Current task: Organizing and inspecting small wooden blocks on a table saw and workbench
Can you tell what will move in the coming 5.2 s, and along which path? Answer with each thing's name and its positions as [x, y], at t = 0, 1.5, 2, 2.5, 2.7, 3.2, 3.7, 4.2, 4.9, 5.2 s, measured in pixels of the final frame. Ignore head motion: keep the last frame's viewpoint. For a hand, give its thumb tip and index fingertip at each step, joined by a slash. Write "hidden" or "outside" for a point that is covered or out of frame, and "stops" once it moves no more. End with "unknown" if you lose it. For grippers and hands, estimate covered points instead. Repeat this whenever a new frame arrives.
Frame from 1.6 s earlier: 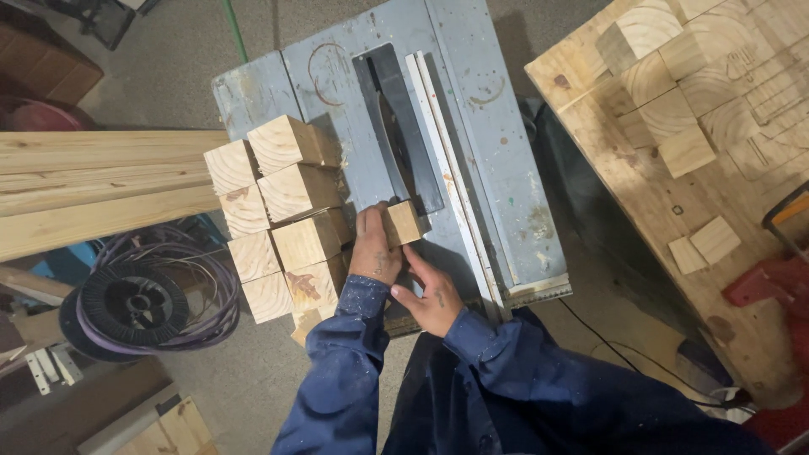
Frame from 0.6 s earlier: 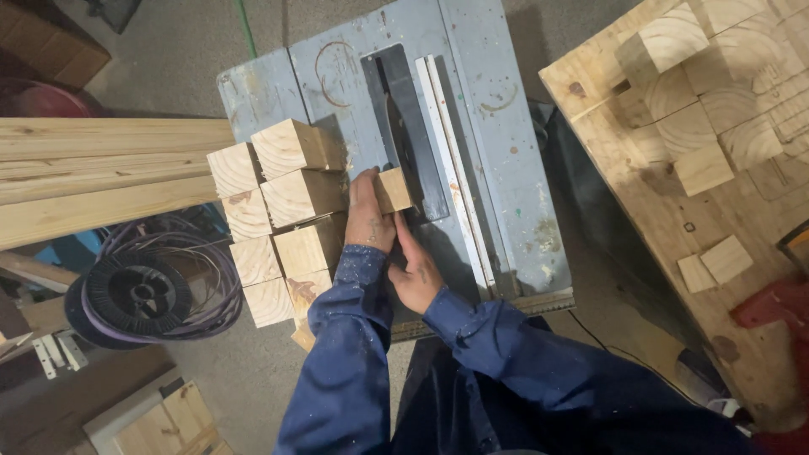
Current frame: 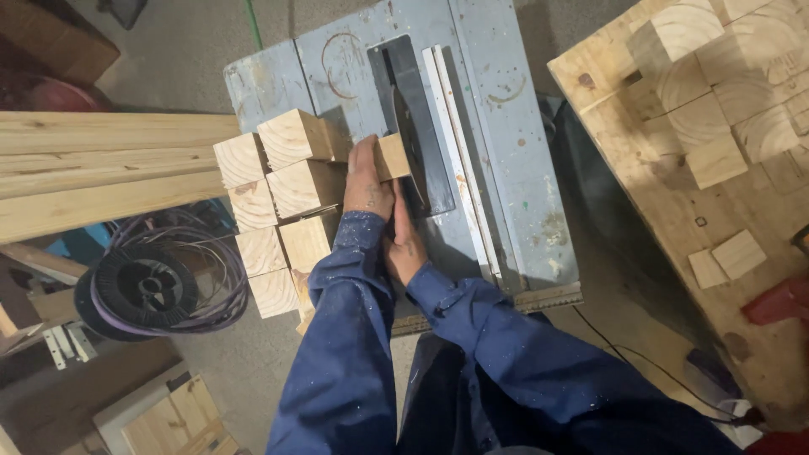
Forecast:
small pale wooden cube: [391, 158] [413, 232] [414, 226] [411, 217] [409, 210] [401, 188] [394, 165] [397, 174] [431, 326] [414, 425]
left hand: [383, 182]/[374, 133] [398, 253]/[397, 207] [402, 245]/[398, 202] [399, 234]/[396, 191] [400, 228]/[394, 185] [398, 207]/[388, 165] [387, 183]/[382, 142] [386, 191]/[387, 151] [432, 345]/[421, 301] [416, 433]/[404, 387]
right hand: [377, 230]/[393, 178] [400, 297]/[420, 249] [402, 293]/[424, 243] [389, 286]/[413, 237] [388, 277]/[410, 229] [383, 259]/[406, 210] [381, 274]/[384, 232] [373, 306]/[373, 287] [440, 378]/[435, 371] [410, 424]/[411, 354]

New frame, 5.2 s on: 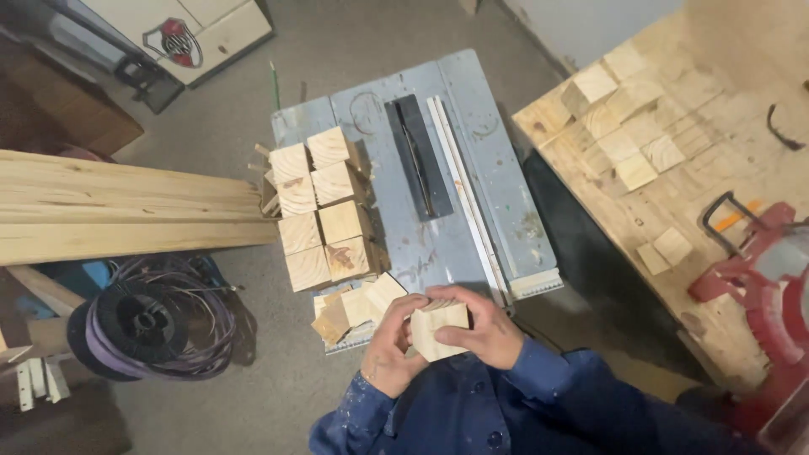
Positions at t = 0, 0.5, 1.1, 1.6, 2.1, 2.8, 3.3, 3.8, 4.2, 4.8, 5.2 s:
small pale wooden cube: [440, 330] [465, 343] [562, 249] [604, 108] stops
wooden cube with brown knot: [349, 258] [349, 258] [349, 258] [349, 258] [349, 258] [348, 257] [412, 298] [454, 280] [454, 278] [438, 284] [448, 284]
left hand: [441, 343]/[429, 304] [469, 378]/[454, 304] [549, 277]/[537, 222] [603, 127]/[576, 102] [594, 122]/[592, 135] [370, 260]/[334, 278] [421, 320]/[384, 300] [453, 315]/[425, 288] [442, 294]/[426, 260] [416, 290]/[419, 271] [436, 305]/[429, 293]
right hand: [437, 330]/[431, 287] [490, 327]/[462, 300] [568, 282]/[574, 247] [597, 303]/[590, 289] [596, 300]/[585, 287] [513, 313]/[505, 299] [458, 323]/[454, 273] [463, 306]/[471, 256] [467, 281]/[469, 251] [459, 317]/[455, 258] [462, 313]/[473, 258]

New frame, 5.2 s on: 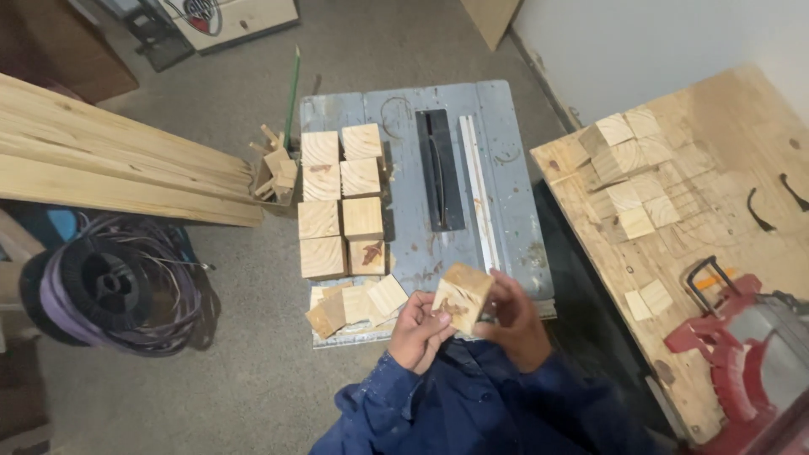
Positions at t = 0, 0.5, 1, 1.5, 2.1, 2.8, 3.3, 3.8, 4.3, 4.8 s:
wooden cube with brown knot: [463, 297] [462, 269] [466, 242] [460, 229] [459, 223] [458, 211] [457, 207] [458, 205] [458, 202] [456, 198]
left hand: [447, 316]/[439, 303] [450, 290]/[443, 277] [449, 272]/[446, 256] [445, 291]/[447, 276] [444, 300]/[447, 281] stops
right hand: [477, 327]/[490, 275] [472, 289]/[463, 249] [465, 264]/[464, 233] [461, 250]/[460, 218] [460, 242]/[460, 213] [459, 230]/[460, 203] [460, 226]/[458, 198] [461, 224]/[458, 196] stops

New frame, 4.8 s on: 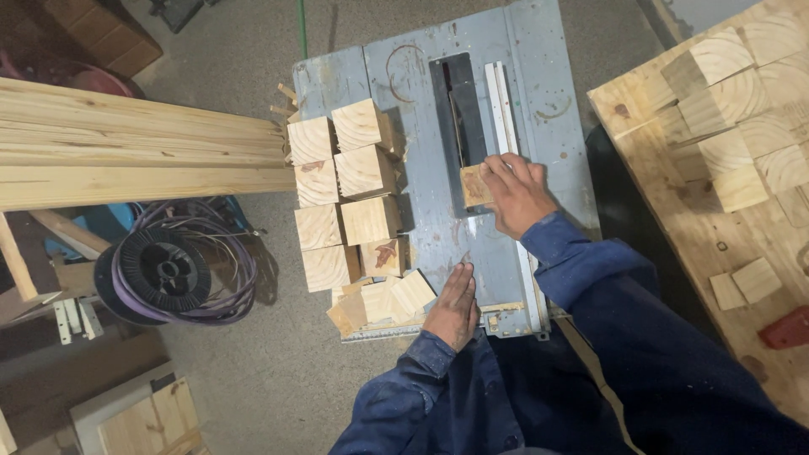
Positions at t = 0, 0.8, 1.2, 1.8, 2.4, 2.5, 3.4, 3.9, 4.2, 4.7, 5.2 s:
wooden cube with brown knot: [479, 185] [479, 178] [479, 174] [479, 169] [477, 163] [478, 160] [478, 154] [480, 179] [489, 221] [504, 306] [495, 318]
left hand: [476, 300]/[476, 276] [476, 300]/[476, 276] [476, 299]/[477, 276] [478, 299]/[477, 277] [476, 298]/[477, 279] [476, 298]/[477, 279] [477, 297]/[476, 279] [475, 300]/[476, 282] [474, 322]/[477, 308] [499, 362]/[461, 301] [500, 358]/[477, 297]
right hand: [489, 203]/[483, 172] [489, 197]/[482, 165] [491, 192]/[481, 161] [488, 186]/[481, 156] [486, 180]/[480, 148] [486, 179]/[479, 147] [484, 177]/[478, 143] [487, 200]/[481, 168] [492, 239]/[488, 205] [511, 338]/[528, 279] [506, 347]/[517, 295]

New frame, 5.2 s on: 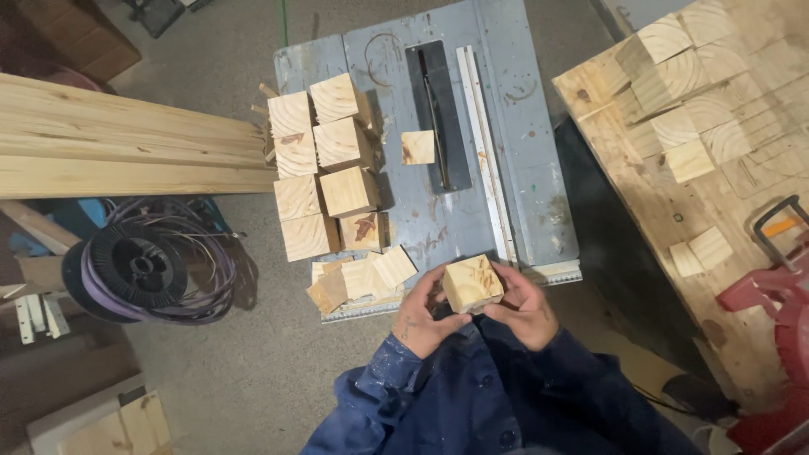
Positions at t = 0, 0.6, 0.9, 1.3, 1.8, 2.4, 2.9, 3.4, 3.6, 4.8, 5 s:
wooden cube with brown knot: [471, 283] [476, 284] [482, 280] [489, 276] [478, 267] [465, 199] [464, 193] [461, 186] [461, 181] [456, 150] [456, 145]
left hand: [476, 317]/[453, 261] [479, 320]/[449, 261] [446, 291]/[451, 265] [460, 302]/[454, 265] [461, 298]/[455, 258] [457, 272]/[455, 243] [456, 279]/[459, 259] [458, 280]/[459, 259] stops
right hand: [482, 312]/[492, 264] [493, 306]/[493, 259] [501, 292]/[493, 263] [518, 274]/[487, 268] [476, 293]/[485, 241] [473, 218]/[461, 185] [468, 210]/[461, 186] [465, 203]/[458, 177] [464, 198]/[457, 172] [457, 168]/[452, 141] [455, 163]/[451, 136]

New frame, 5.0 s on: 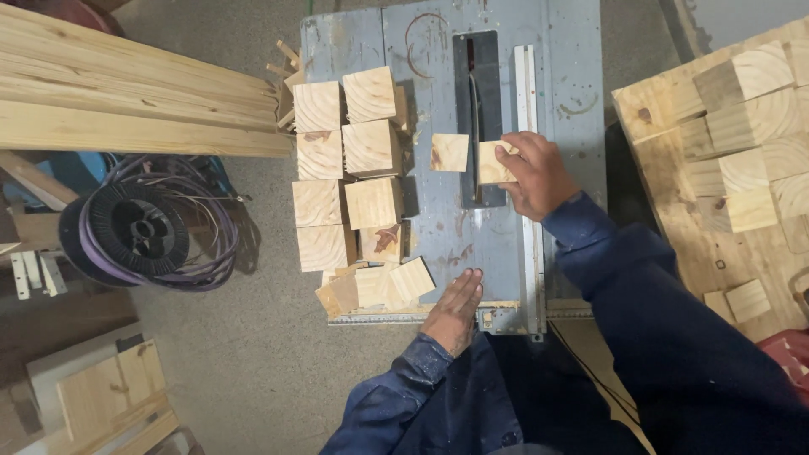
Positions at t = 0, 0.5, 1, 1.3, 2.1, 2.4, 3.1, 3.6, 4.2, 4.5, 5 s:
wooden cube with brown knot: [498, 162] [497, 142] [495, 145] [496, 144] [498, 216] [503, 282] [494, 299] [498, 237] [495, 206] [496, 204] [497, 199]
left hand: [477, 308]/[484, 286] [476, 308]/[484, 285] [474, 306]/[483, 285] [472, 306]/[482, 285] [469, 309]/[481, 287] [472, 324]/[475, 308] [479, 311]/[483, 269] [479, 288]/[466, 258] [468, 317]/[473, 297] stops
right hand: [494, 182]/[495, 151] [492, 165]/[495, 132] [494, 170]/[498, 137] [499, 169]/[497, 137] [503, 239]/[499, 209] [504, 296]/[501, 270] [495, 323]/[511, 266] [493, 251]/[495, 217] [492, 227]/[496, 191] stops

